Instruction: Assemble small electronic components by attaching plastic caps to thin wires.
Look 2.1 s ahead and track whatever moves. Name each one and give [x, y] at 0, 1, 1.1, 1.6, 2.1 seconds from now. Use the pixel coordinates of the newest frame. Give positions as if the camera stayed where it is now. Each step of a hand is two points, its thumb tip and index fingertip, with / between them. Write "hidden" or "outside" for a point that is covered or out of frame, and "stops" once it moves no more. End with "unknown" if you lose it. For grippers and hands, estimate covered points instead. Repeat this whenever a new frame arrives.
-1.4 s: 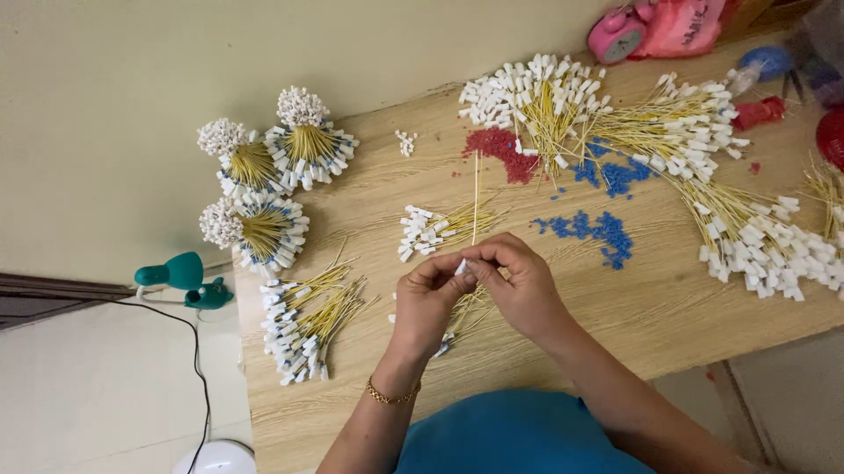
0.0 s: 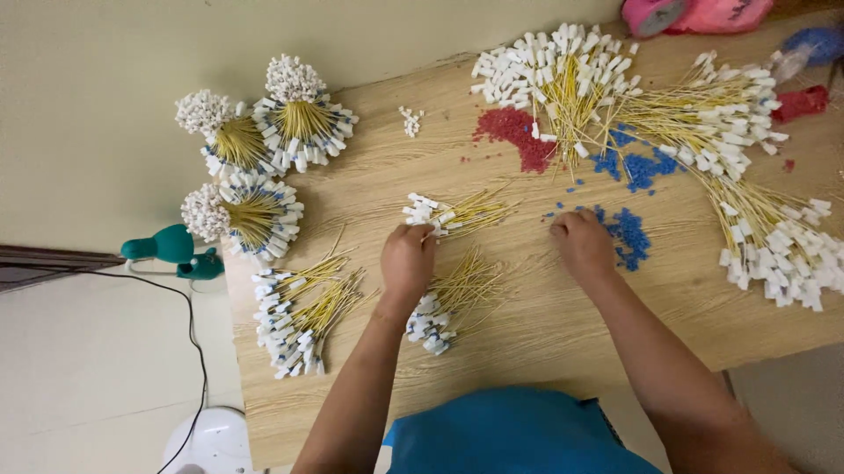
yellow wire with white connector: hidden [510, 219] [509, 226] [507, 241] [490, 252]
left hand: [433, 236]/[430, 229] [493, 279]/[492, 258] [492, 288]/[491, 266] [487, 290]/[490, 267] [464, 283]/[466, 271]
right hand: [555, 228]/[557, 224] [500, 263]/[499, 255] [500, 274]/[499, 267] [503, 291]/[493, 273] [489, 288]/[475, 267]

